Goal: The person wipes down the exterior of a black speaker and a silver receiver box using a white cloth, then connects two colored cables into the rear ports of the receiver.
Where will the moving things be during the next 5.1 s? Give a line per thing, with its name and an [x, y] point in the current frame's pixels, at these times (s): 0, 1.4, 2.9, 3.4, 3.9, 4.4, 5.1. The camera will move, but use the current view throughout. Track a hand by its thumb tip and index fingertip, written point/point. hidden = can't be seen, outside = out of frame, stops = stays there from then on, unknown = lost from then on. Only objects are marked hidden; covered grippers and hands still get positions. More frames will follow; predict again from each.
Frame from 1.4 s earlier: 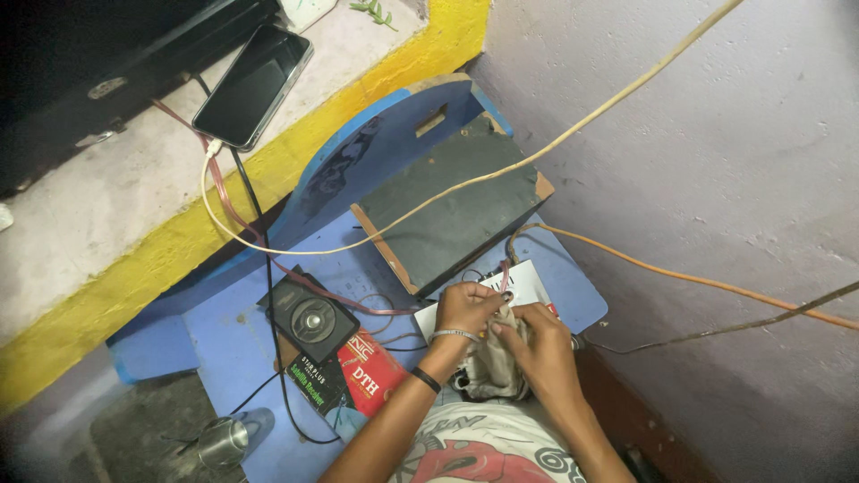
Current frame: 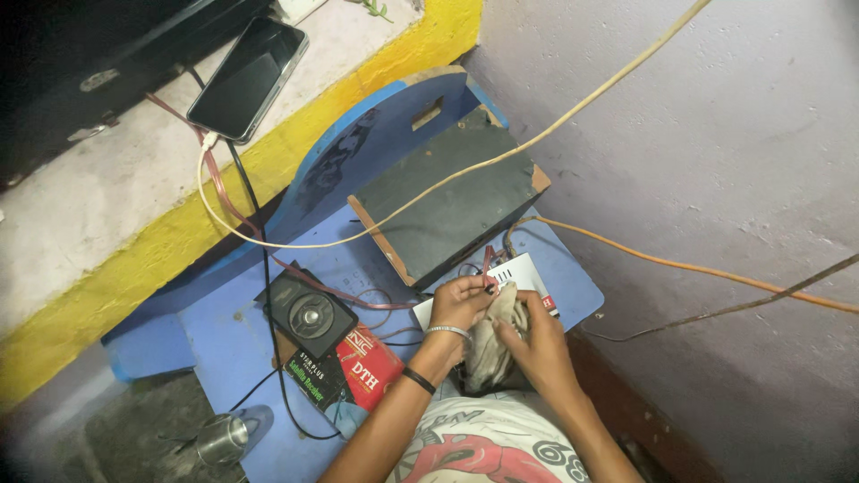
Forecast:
silver and black receiver box: [497, 298] [477, 314] [496, 317] [500, 318] stops
off-white cloth: [494, 343] [504, 341] [505, 359] stops
left hand: [491, 298]/[495, 285] [430, 330]/[417, 321] [453, 348]/[435, 318] [455, 347]/[438, 321] stops
right hand: [496, 321]/[507, 296] [531, 305]/[535, 275] [548, 324]/[540, 289] [545, 318]/[545, 302] [557, 322]/[542, 297] [550, 320]/[544, 303] [541, 320]/[540, 300]

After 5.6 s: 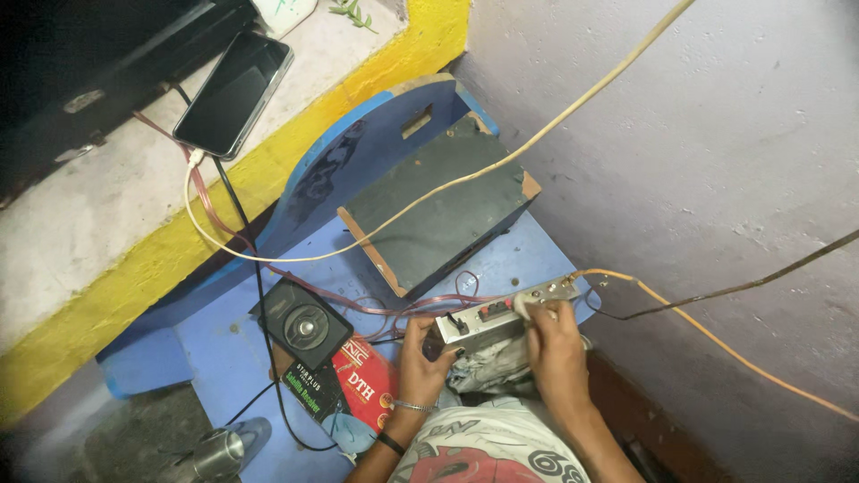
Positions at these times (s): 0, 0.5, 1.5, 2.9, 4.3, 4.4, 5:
off-white cloth: [494, 365] [487, 370] [503, 360] [501, 363] [508, 361] [510, 359] [524, 352]
right hand: [532, 328]/[527, 305] [506, 353]/[487, 325] [546, 327]/[535, 290] [545, 337]/[525, 298] [552, 313]/[549, 296] [551, 309]/[546, 292] [566, 291]/[555, 264]

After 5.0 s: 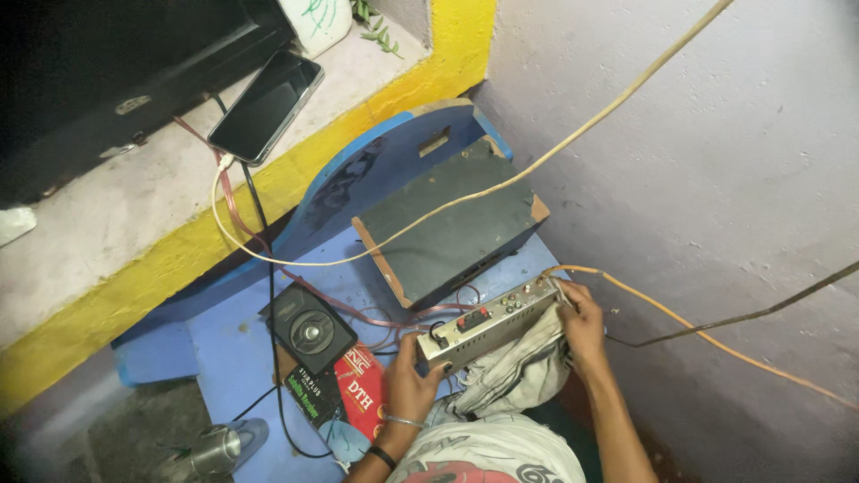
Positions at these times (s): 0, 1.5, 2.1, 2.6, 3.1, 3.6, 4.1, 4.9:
silver and black receiver box: [489, 325] [520, 353] [519, 352] [509, 346] [508, 347] [503, 345] [501, 346] [494, 344]
off-white cloth: [518, 372] [569, 396] [548, 397] [529, 393] [531, 390] [536, 386] [552, 381] [519, 380]
left hand: [444, 366]/[424, 336] [467, 336]/[460, 341] [450, 333]/[458, 341] [436, 330]/[451, 335] [433, 330]/[443, 332] [430, 333]/[450, 336] [430, 336]/[449, 337] [425, 339]/[443, 342]
right hand: [562, 314]/[553, 287] [598, 387]/[608, 351] [588, 381]/[588, 343] [583, 361]/[587, 328] [589, 366]/[596, 331] [593, 368]/[600, 331] [617, 364]/[610, 343] [566, 367]/[570, 347]

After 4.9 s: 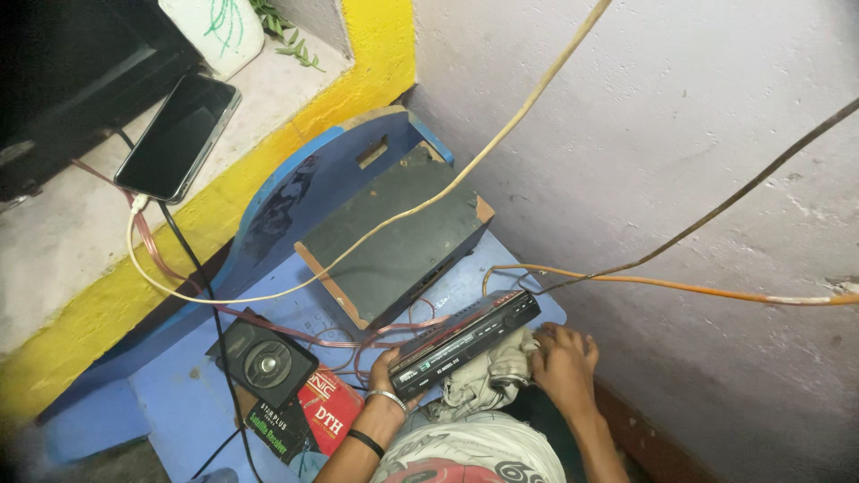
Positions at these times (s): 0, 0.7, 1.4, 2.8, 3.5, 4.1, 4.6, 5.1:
silver and black receiver box: [464, 342] [465, 343] [467, 341] [458, 333] [451, 338] [453, 333] stops
off-white cloth: [491, 374] [509, 386] [491, 383] [481, 393] [468, 401] [471, 400] [468, 399] [463, 399]
right hand: [534, 354]/[536, 334] [540, 377]/[546, 390] [510, 377]/[492, 333] [500, 379]/[478, 337] [487, 383]/[464, 342] [483, 385]/[460, 346] [474, 372]/[466, 337] [464, 386]/[447, 346]

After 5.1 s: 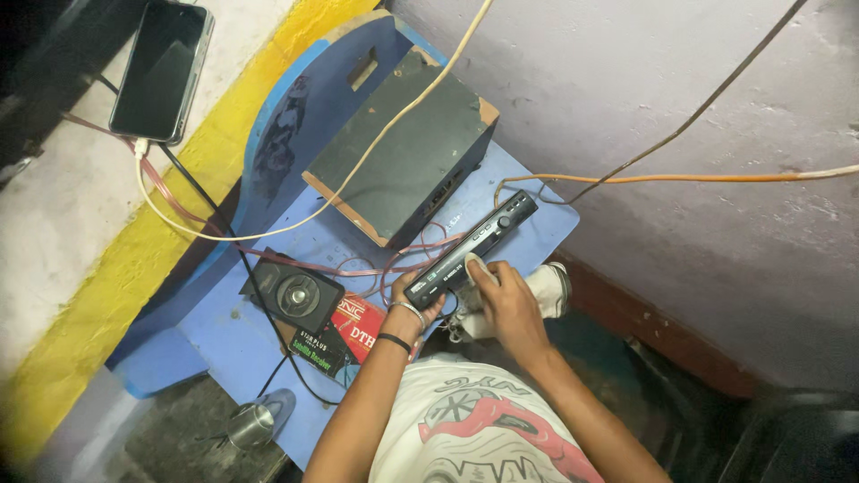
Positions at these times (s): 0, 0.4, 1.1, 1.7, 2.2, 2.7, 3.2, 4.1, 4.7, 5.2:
silver and black receiver box: [470, 250] [468, 250] [476, 234] [483, 233] [492, 234] [487, 230] [492, 234] [485, 227] [487, 230] [488, 236]
off-white cloth: [489, 310] [490, 307] [484, 298] [479, 313] [491, 309] [436, 331] [444, 336] [453, 330] stops
left hand: [416, 270]/[430, 268] [416, 270]/[429, 269] [419, 258]/[439, 264] [425, 252]/[435, 252] [428, 248]/[438, 251] [428, 247]/[437, 249] [429, 249]/[441, 251] [429, 252]/[442, 252] stops
right hand: [489, 298]/[468, 262] [492, 290]/[469, 256] [498, 262]/[482, 228] [468, 291]/[446, 254] [441, 309]/[416, 274] [440, 308]/[408, 276] [446, 310]/[413, 282] [473, 294]/[449, 258] [466, 308]/[443, 273] [455, 323]/[425, 296]

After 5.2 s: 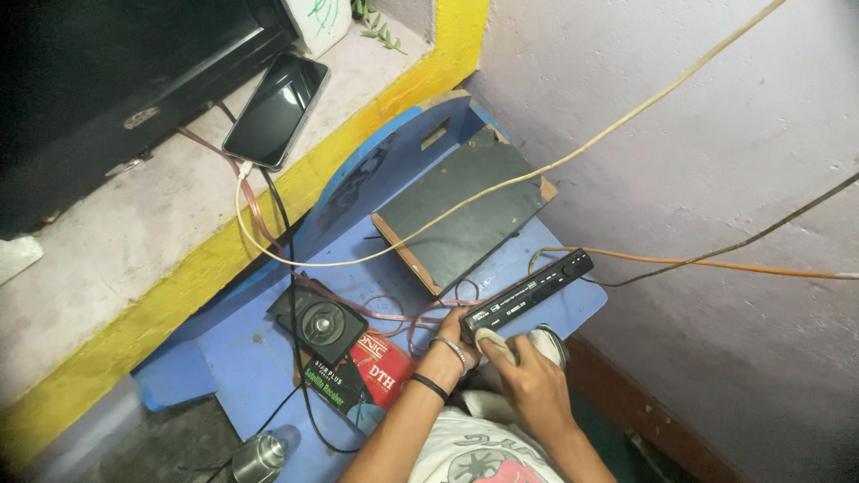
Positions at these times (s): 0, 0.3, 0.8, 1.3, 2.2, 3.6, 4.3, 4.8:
silver and black receiver box: [526, 294] [531, 297] [527, 299] [517, 302] [516, 300] [503, 293] [498, 293] [489, 298]
off-white cloth: [507, 373] [553, 361] [513, 370] [518, 364] [533, 355] [536, 341] [535, 348] [529, 346]
left hand: [469, 304]/[484, 302] [468, 302]/[480, 305] [463, 302]/[475, 307] [456, 305]/[470, 310] [455, 306]/[468, 311] [456, 311]/[468, 317] [457, 323]/[449, 309] [444, 317]/[439, 310]
right hand: [506, 370]/[483, 340] [504, 375]/[479, 334] [526, 342]/[512, 309] [536, 338]/[514, 307] [557, 304]/[554, 274] [566, 286]/[576, 248] [568, 289]/[572, 258] [550, 304]/[546, 280]

